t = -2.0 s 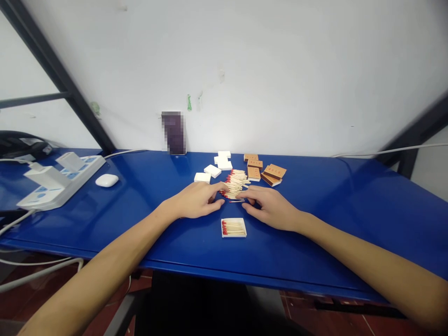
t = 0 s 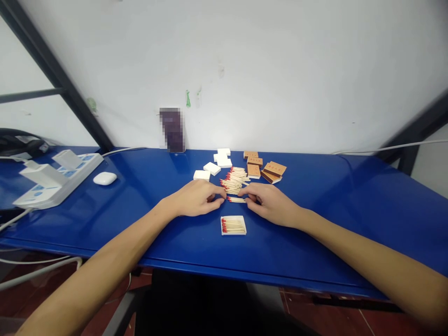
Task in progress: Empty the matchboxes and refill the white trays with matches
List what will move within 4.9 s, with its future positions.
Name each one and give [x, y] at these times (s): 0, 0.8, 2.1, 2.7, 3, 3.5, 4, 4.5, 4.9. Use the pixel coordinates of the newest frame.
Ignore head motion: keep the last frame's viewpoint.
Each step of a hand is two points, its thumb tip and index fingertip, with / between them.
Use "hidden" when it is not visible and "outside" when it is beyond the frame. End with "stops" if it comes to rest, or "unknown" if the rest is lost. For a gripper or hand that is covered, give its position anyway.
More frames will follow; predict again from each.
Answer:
left hand: [221, 201]/[224, 203] [222, 202]/[227, 200] [219, 202]/[225, 204] [219, 203]/[225, 204] [220, 203]/[226, 201] [220, 204]/[227, 203] [220, 203]/[225, 203] [220, 200]/[220, 195] [220, 200]/[223, 195]
right hand: [248, 200]/[239, 198] [246, 200]/[239, 200] [242, 202]/[240, 203] [244, 201]/[241, 203] [246, 200]/[240, 201] [244, 199]/[240, 201] [241, 204]/[240, 203] [241, 205]/[240, 206] [241, 209]/[241, 211]

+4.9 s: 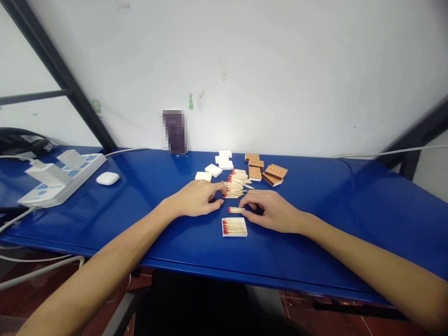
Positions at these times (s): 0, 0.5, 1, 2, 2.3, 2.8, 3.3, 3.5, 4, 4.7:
right hand: [243, 211]/[243, 213] [242, 206]/[235, 200] [242, 207]/[231, 197] [242, 206]/[232, 198] [242, 207]/[232, 197] [241, 207]/[234, 200] [242, 207]/[234, 199] [242, 207]/[235, 200] [241, 208]/[236, 202] [242, 206]/[234, 197]

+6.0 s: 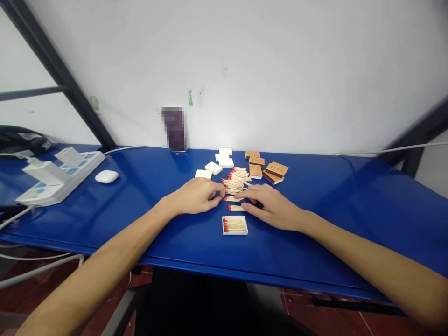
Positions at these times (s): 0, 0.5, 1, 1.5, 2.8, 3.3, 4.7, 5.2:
left hand: [218, 199]/[219, 202] [218, 199]/[220, 202] [218, 200]/[220, 202] [220, 200]/[222, 203] [223, 200]/[228, 197] [224, 202]/[228, 203] [230, 207]/[229, 206] [230, 206]/[228, 206]
right hand: [242, 204]/[233, 200] [242, 204]/[233, 200] [243, 203]/[235, 199] [244, 203]/[235, 200] [240, 207]/[236, 201] [239, 206]/[236, 202] [240, 205]/[241, 206] [240, 205]/[237, 205]

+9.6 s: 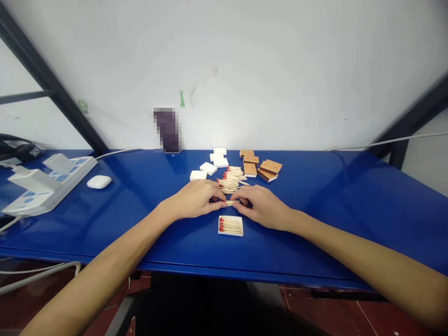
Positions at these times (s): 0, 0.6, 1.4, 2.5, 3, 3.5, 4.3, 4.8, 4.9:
bunch of red-tipped matches: [231, 203] [231, 202] [231, 202] [232, 203] [232, 218] [233, 224] [230, 225] hidden hidden
left hand: [227, 204]/[225, 205] [229, 206]/[225, 205] [228, 204]/[226, 203] [228, 207]/[225, 207] [226, 224]/[221, 223] [219, 200]/[205, 208] [221, 220]/[210, 217] stops
right hand: [234, 204]/[233, 206] [236, 203]/[235, 206] [234, 204]/[234, 206] [235, 206]/[236, 210] [238, 221]/[242, 226] [238, 226]/[236, 230] [240, 226]/[240, 232] [237, 227]/[237, 234] [236, 228]/[235, 233]

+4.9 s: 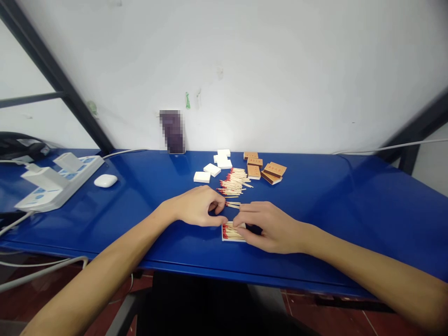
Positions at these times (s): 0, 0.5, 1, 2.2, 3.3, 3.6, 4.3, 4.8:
small bunch of red-tipped matches: [233, 204] [233, 204] [233, 204] [233, 204] [236, 210] [237, 212] [228, 224] [229, 225]
left hand: [225, 221]/[214, 218] [223, 222]/[214, 218] [221, 218]/[215, 219] [221, 207]/[216, 209] [224, 210]/[225, 210] [223, 208]/[224, 210] stops
right hand: [240, 230]/[238, 235] [241, 237]/[228, 238] [240, 235]/[234, 232] [239, 207]/[234, 205] [241, 208]/[244, 212] [243, 212]/[246, 214] [236, 230]/[239, 233] [236, 228]/[237, 231]

